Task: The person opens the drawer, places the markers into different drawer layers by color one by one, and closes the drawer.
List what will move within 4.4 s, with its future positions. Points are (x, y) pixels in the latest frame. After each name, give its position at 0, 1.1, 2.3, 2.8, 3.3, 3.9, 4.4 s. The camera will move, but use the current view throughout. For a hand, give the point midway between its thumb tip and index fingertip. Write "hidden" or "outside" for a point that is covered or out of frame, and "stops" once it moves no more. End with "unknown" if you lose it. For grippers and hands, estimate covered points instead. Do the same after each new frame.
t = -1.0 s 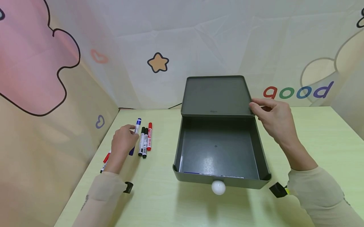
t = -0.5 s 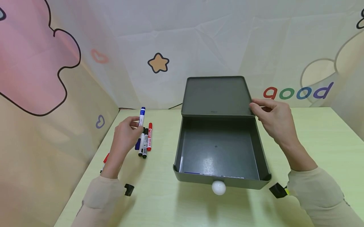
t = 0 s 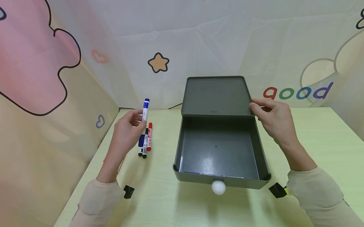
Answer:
white marker with blue cap: (144, 122) (170, 113) (208, 141) (212, 151) (213, 154) (214, 172) (214, 172)
left hand: (149, 117) (174, 109) (212, 139) (215, 148) (215, 151) (207, 145) (186, 132)

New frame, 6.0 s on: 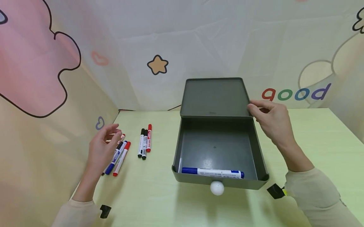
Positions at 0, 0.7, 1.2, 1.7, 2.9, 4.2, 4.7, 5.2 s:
white marker with blue cap: (117, 158) (117, 158) (117, 158) (117, 158) (118, 156) (132, 140) (140, 137) (146, 135)
left hand: (126, 128) (123, 143) (122, 149) (124, 151) (123, 153) (139, 135) (147, 133) (152, 132)

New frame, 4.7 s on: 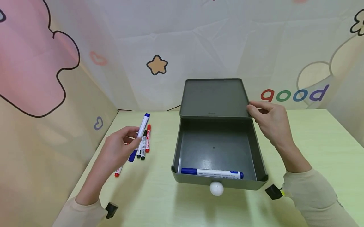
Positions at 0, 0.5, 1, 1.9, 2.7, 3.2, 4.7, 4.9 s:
white marker with blue cap: (139, 137) (145, 135) (158, 130) (191, 129) (203, 146) (204, 152) (210, 165) (210, 165)
left hand: (146, 134) (151, 132) (163, 128) (194, 129) (205, 146) (206, 150) (203, 149) (199, 153)

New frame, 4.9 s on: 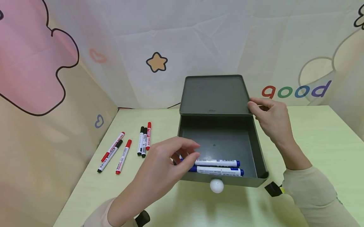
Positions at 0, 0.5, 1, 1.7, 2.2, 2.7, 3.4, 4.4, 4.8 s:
dark green drawer with white knob: (218, 150) (218, 150) (218, 150) (218, 150) (218, 150) (219, 150) (219, 149) (218, 138) (217, 133)
left hand: (199, 151) (202, 165) (207, 178) (215, 183) (217, 184) (220, 184) (221, 182) (221, 165) (219, 157)

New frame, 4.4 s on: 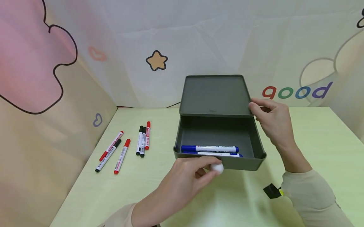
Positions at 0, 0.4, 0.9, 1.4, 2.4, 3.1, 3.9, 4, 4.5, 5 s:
dark green drawer with white knob: (218, 139) (217, 134) (217, 129) (217, 125) (216, 117) stops
left hand: (221, 167) (219, 159) (219, 150) (218, 140) (217, 127) (215, 126) (208, 139) (209, 139) (215, 140) (216, 140)

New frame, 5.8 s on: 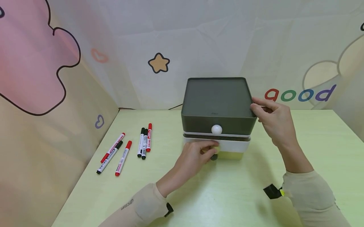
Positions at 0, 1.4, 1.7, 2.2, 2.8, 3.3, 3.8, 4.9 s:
white drawer with yellow knob: (217, 143) (217, 152) (218, 154) (218, 156) (218, 160) (218, 162) (218, 166) (219, 167)
left hand: (218, 146) (219, 168) (219, 174) (219, 179) (221, 187) (220, 190) (221, 198) (212, 192)

